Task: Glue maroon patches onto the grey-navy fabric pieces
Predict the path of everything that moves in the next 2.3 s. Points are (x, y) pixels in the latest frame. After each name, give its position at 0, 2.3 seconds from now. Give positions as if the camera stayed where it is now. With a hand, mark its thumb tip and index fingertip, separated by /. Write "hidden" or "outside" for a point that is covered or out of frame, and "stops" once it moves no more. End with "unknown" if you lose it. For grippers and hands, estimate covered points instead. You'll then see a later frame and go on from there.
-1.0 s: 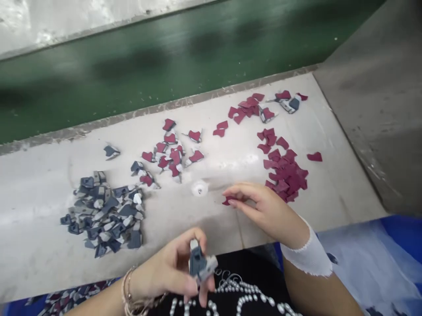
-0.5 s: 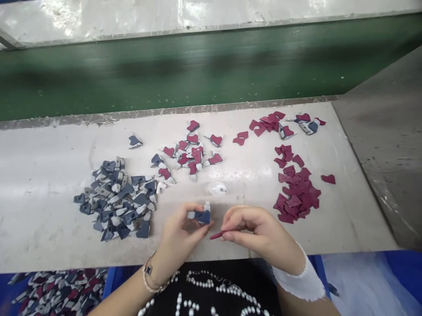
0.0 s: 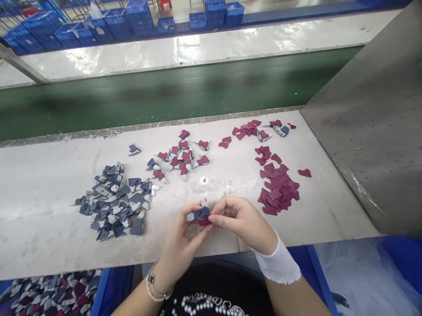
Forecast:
grey-navy fabric piece: (200, 213) (202, 257)
left hand: (206, 224)/(200, 208) (217, 290)/(197, 263)
right hand: (208, 216)/(213, 217) (205, 265)/(202, 262)

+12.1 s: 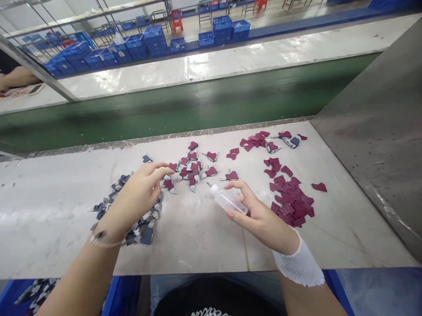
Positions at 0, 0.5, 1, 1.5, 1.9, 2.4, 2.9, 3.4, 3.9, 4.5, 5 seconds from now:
translucent glue bottle: (228, 200) (248, 219) (267, 240) (259, 272) (257, 284) (259, 288) (261, 300) (263, 291) (261, 291) (267, 301) (269, 289)
grey-navy fabric piece: hidden (164, 176) (211, 233) (212, 243) (212, 252) (213, 254) (215, 252) (216, 251) stops
left hand: (163, 181)/(173, 172) (170, 181)/(170, 175) (222, 254)/(210, 213) (224, 261)/(209, 233) (228, 270)/(212, 243) (228, 271)/(215, 247) (229, 271)/(217, 245) (227, 268)/(219, 245) (224, 270)/(219, 244) (222, 261)/(213, 238) (221, 260)/(212, 239)
right hand: (227, 209)/(224, 192) (248, 230)/(242, 215) (256, 258)/(242, 234) (231, 280)/(230, 248) (226, 286)/(233, 261) (226, 290)/(231, 265) (226, 295)/(239, 292) (227, 289)/(240, 285) (226, 292)/(246, 288) (227, 296)/(242, 286) (234, 285)/(250, 281)

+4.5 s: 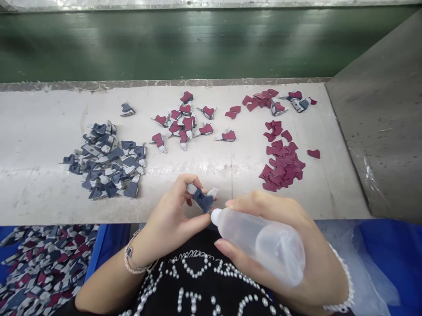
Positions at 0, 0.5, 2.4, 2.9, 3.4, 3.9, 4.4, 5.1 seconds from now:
translucent glue bottle: (259, 242) (265, 233) (261, 173) (260, 174) (227, 157) (214, 156) stops
grey-navy fabric piece: (202, 198) (203, 201) (191, 175) (191, 175) (191, 175) (188, 176) (194, 168) (209, 182)
maroon patch: hidden hidden hidden hidden hidden (273, 151) (266, 147) (213, 185)
right hand: (216, 239)/(233, 231) (225, 230)/(245, 225) (240, 178)/(242, 159) (239, 182)/(241, 160) (218, 166)/(216, 142) (263, 151)/(262, 147) (265, 151)/(261, 150) (217, 180)/(222, 183)

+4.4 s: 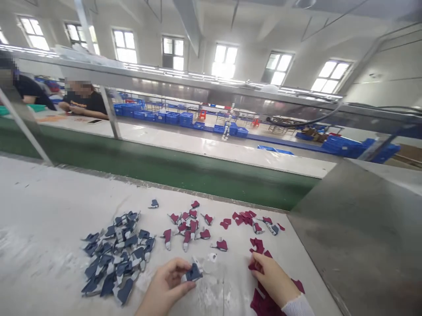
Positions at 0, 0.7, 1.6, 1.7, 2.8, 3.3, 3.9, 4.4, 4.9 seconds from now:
grey-navy fabric piece: (193, 273) (204, 293) (203, 298) (203, 299) outside outside (205, 312) (218, 236) (217, 233)
maroon patch: (254, 265) (206, 292) (205, 297) (206, 298) hidden hidden (205, 315) (218, 235) (217, 230)
grey-navy fabric piece: (154, 204) (154, 204) (154, 204) (154, 204) (154, 204) (154, 204) (154, 204) (159, 206) (166, 210)
left hand: (194, 282)/(188, 271) (204, 303)/(204, 297) (207, 308)/(205, 303) (208, 307)/(206, 304) outside outside outside (162, 206)/(158, 209) (167, 211)/(169, 208)
right hand: (254, 270)/(250, 268) (212, 290)/(215, 299) (211, 285)/(208, 287) (211, 285)/(207, 291) outside outside outside (219, 231)/(219, 229) (204, 263)/(203, 255)

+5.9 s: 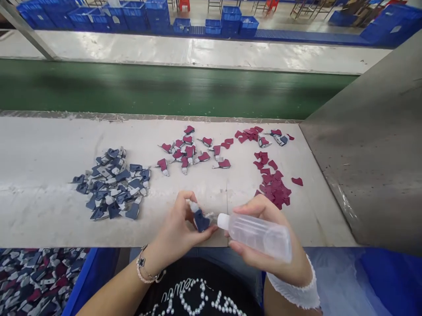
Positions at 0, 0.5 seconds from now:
translucent glue bottle: (256, 234) (242, 244)
left hand: (213, 225)/(199, 205) (212, 236)/(198, 210)
right hand: (230, 242)/(236, 217) (214, 242)/(226, 229)

